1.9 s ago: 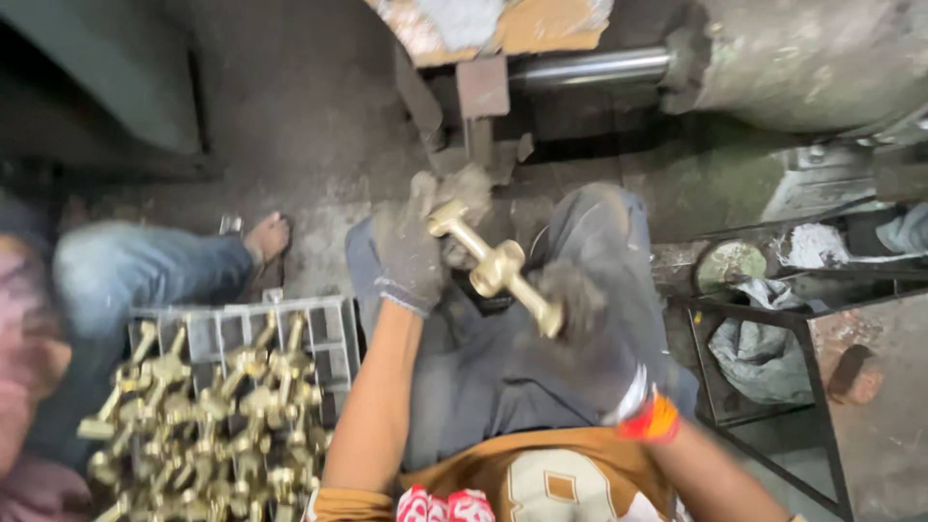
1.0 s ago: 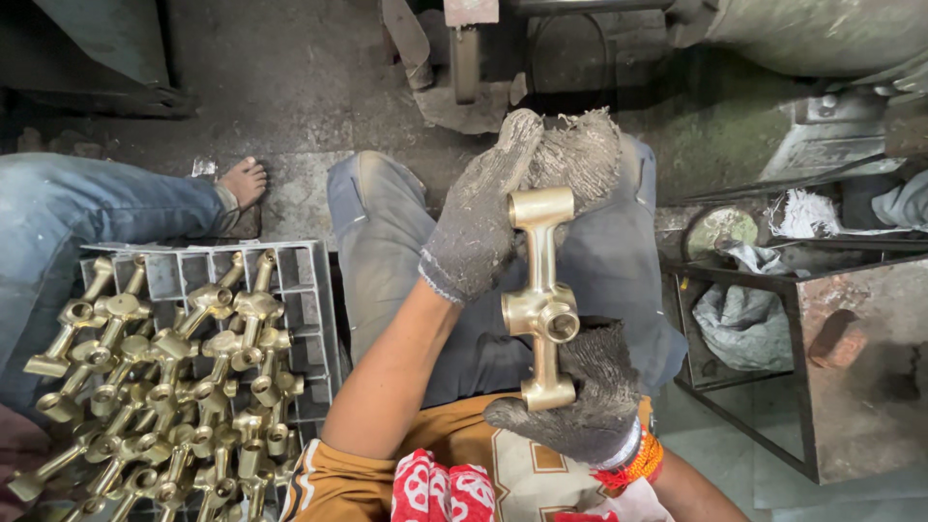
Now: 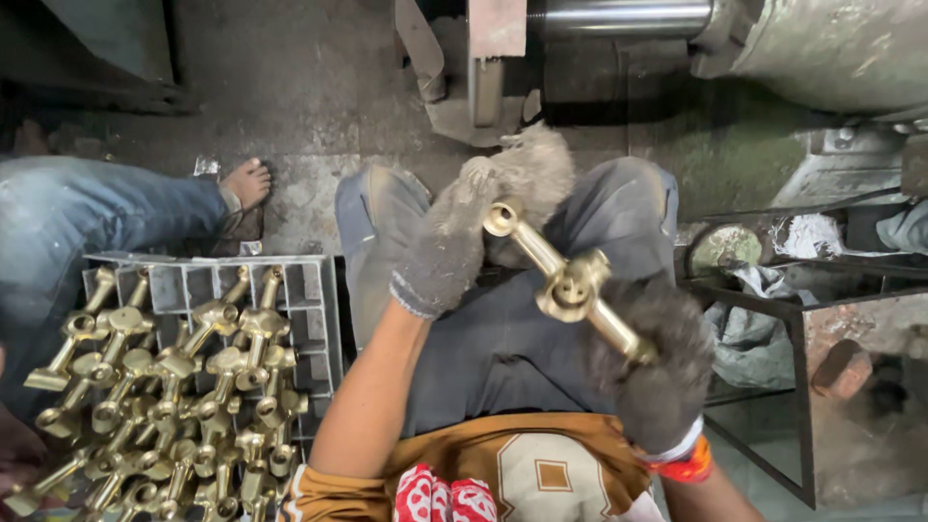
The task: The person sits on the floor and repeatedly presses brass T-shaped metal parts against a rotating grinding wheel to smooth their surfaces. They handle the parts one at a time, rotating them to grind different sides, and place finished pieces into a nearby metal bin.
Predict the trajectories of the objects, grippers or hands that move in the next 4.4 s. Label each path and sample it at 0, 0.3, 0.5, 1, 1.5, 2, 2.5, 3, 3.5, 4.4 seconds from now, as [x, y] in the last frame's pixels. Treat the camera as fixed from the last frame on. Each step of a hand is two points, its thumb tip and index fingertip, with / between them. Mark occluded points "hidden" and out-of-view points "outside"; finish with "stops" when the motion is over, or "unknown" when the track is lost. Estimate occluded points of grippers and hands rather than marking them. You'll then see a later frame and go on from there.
brass cross-shaped faucet body: [573, 287] [520, 150] [499, 113] [499, 114] [495, 113] [499, 105] [494, 108] [497, 111] [493, 116] [548, 360]
left hand: [477, 206]/[488, 165] [427, 136]/[441, 117] [421, 80]/[454, 122] [424, 97]/[449, 137] [417, 87]/[449, 122] [420, 82]/[454, 128] [414, 80]/[450, 123] [422, 93]/[453, 126] [419, 95]/[448, 131] [542, 204]/[569, 202]
right hand: [608, 330]/[626, 306] [568, 166]/[568, 155] [540, 124]/[534, 125] [534, 99]/[543, 97] [537, 99]/[538, 97] [535, 79]/[534, 89] [537, 90]/[530, 99] [533, 84]/[532, 108] [537, 90]/[532, 114] [513, 452]/[548, 401]

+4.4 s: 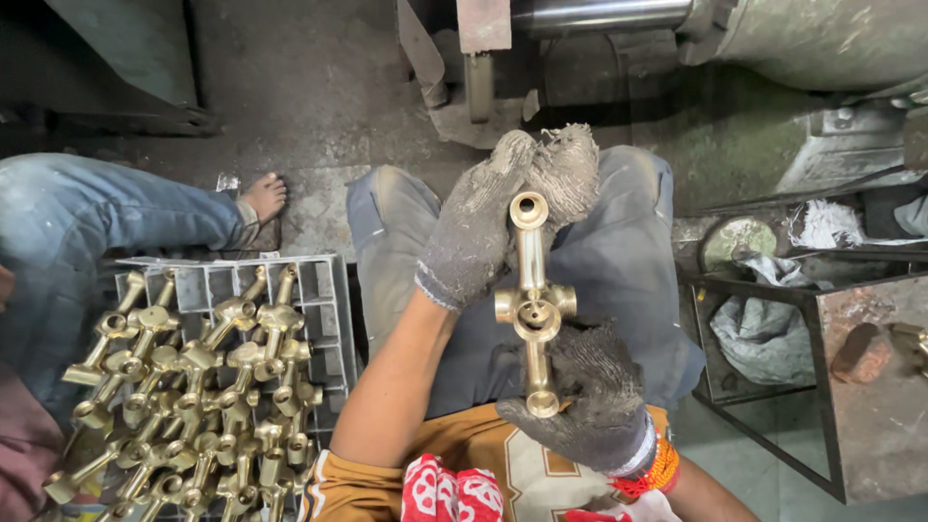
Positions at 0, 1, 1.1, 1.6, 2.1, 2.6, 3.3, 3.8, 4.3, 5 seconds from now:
brass cross-shaped faucet body: [535, 310] [497, 144] [488, 125] [498, 118] [493, 117] [501, 108] [492, 108] [503, 117] [492, 113] [553, 316]
left hand: [522, 160]/[551, 162] [416, 142]/[433, 113] [419, 124]/[436, 119] [436, 124]/[457, 132] [430, 112]/[448, 124] [438, 108]/[461, 121] [431, 116]/[455, 130] [442, 124]/[465, 146] [427, 108]/[451, 124] [529, 203]/[531, 145]
right hand: [506, 404]/[536, 350] [528, 159]/[540, 117] [518, 127]/[520, 96] [521, 97]/[521, 83] [535, 87]/[525, 85] [552, 81]/[542, 85] [540, 62]/[534, 85] [544, 74]/[539, 107] [535, 78]/[535, 111] [502, 423]/[545, 366]

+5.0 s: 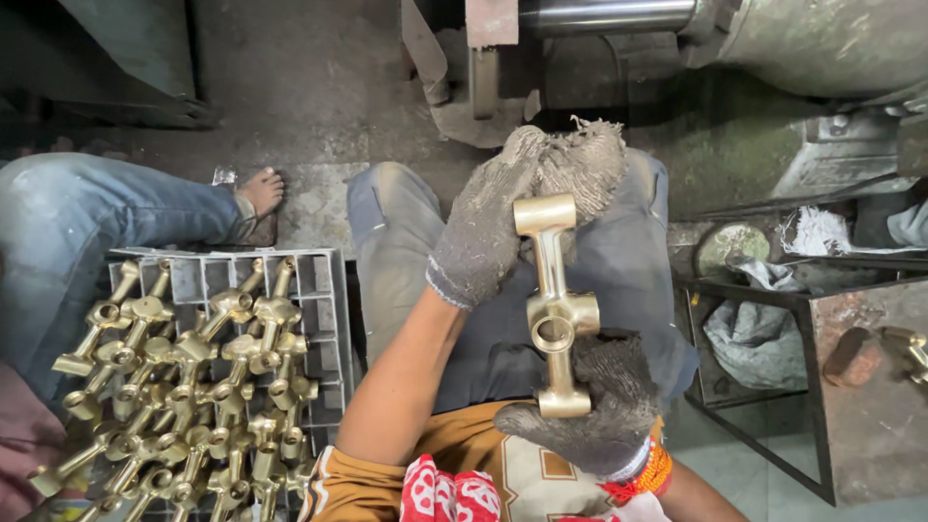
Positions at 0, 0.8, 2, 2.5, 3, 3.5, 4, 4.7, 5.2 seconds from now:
brass cross-shaped faucet body: [557, 316] [572, 272] [496, 118] [496, 123] [494, 121] [493, 117] [495, 121] [523, 303] [530, 309]
left hand: [533, 204]/[537, 146] [487, 199]/[490, 156] [440, 139]/[437, 109] [436, 129]/[427, 110] [427, 109]/[442, 130] [425, 114]/[431, 127] [428, 147]/[428, 126] [498, 187]/[508, 149] [507, 204]/[512, 151]
right hand: [503, 422]/[548, 365] [597, 309]/[609, 295] [529, 103]/[529, 98] [537, 111]/[531, 98] [535, 121]/[519, 101] [523, 98]/[527, 107] [525, 104]/[522, 113] [487, 376]/[510, 361] [502, 394]/[522, 382]

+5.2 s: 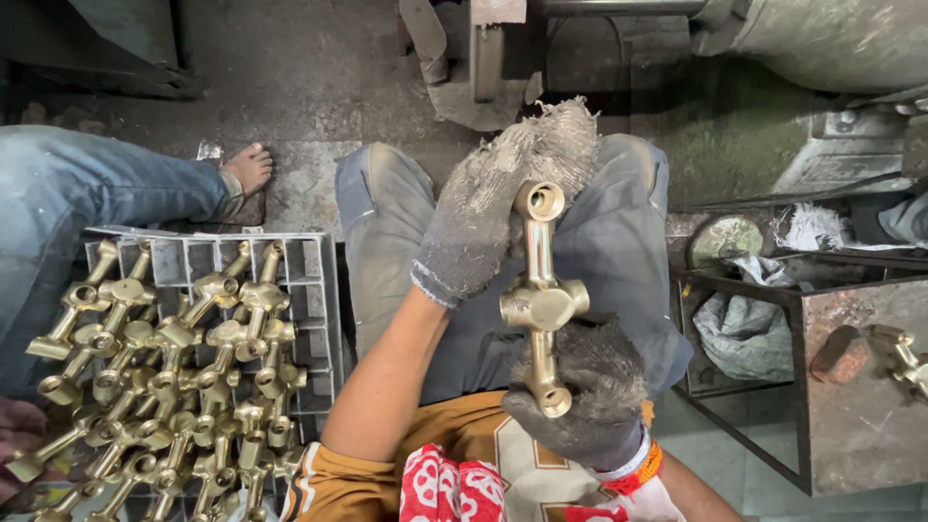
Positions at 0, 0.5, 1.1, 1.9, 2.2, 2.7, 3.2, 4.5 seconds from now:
brass cross-shaped faucet body: [544, 306] [550, 211] [500, 90] [499, 106] [501, 113] [508, 101] [504, 106] [498, 101]
left hand: [520, 194]/[528, 138] [460, 161]/[473, 125] [426, 62]/[447, 94] [422, 92]/[429, 107] [426, 95]/[431, 114] [432, 102]/[445, 107] [436, 140]/[434, 100] [444, 120]/[425, 79]
right hand: [513, 393]/[534, 382] [601, 266]/[605, 240] [555, 83]/[544, 69] [547, 117]/[547, 77] [552, 113]/[545, 87] [558, 72]/[555, 91] [552, 104]/[535, 79] [541, 105]/[528, 73]

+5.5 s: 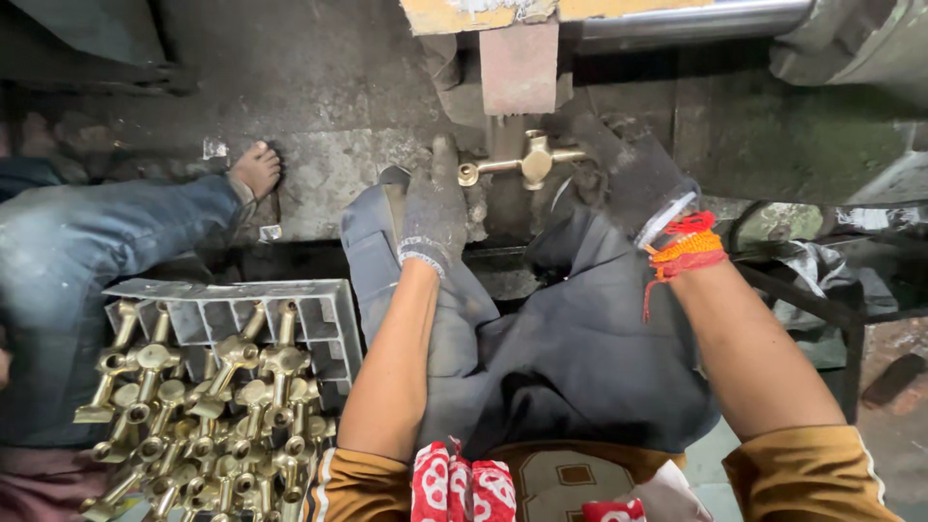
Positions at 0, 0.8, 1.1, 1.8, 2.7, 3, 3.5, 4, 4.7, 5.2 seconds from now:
brass cross-shaped faucet body: [536, 161] [559, 282] [595, 437] [598, 466] [593, 443] [591, 452] [600, 334] [537, 160] [539, 153] [562, 285]
left hand: [454, 161]/[454, 133] [446, 191]/[448, 173] [581, 298]/[545, 231] [596, 320]/[582, 266] [581, 275]/[582, 234] [587, 296]/[578, 247] [473, 249]/[474, 211] [449, 171]/[449, 146] [451, 143]/[479, 171] [449, 223]/[427, 194]
right hand: [586, 167]/[574, 127] [575, 361]/[608, 329] [530, 518]/[588, 500] outside outside outside [638, 419]/[672, 392] [587, 146]/[583, 139] [579, 165]/[569, 136] [613, 356]/[621, 341]

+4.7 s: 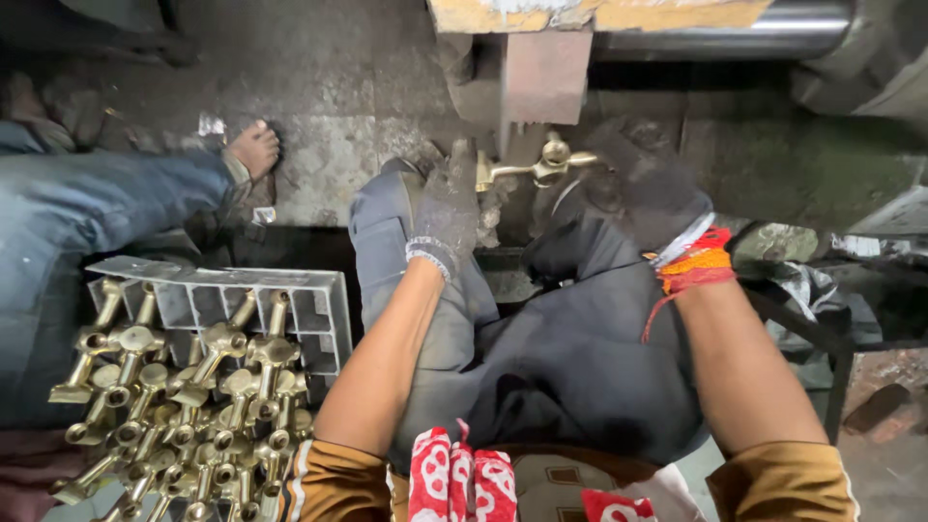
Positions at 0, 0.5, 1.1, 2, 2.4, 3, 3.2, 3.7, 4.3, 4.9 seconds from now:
brass cross-shaped faucet body: [552, 162] [568, 295] [600, 511] [586, 507] [582, 484] [570, 172] [569, 172] [564, 166] [564, 192] [595, 485]
left hand: [465, 146]/[489, 176] [458, 225]/[437, 195] [576, 348]/[585, 315] [574, 349]/[577, 306] [556, 318]/[564, 282] [470, 149]/[472, 133] [479, 141]/[504, 169] [484, 143]/[510, 171] [469, 155]/[493, 159] [609, 331]/[581, 256]
right hand: [591, 178]/[584, 148] [615, 369]/[626, 355] outside outside outside [622, 180]/[620, 172] [620, 161]/[619, 163] [596, 189]/[596, 153] [601, 231]/[611, 215] outside

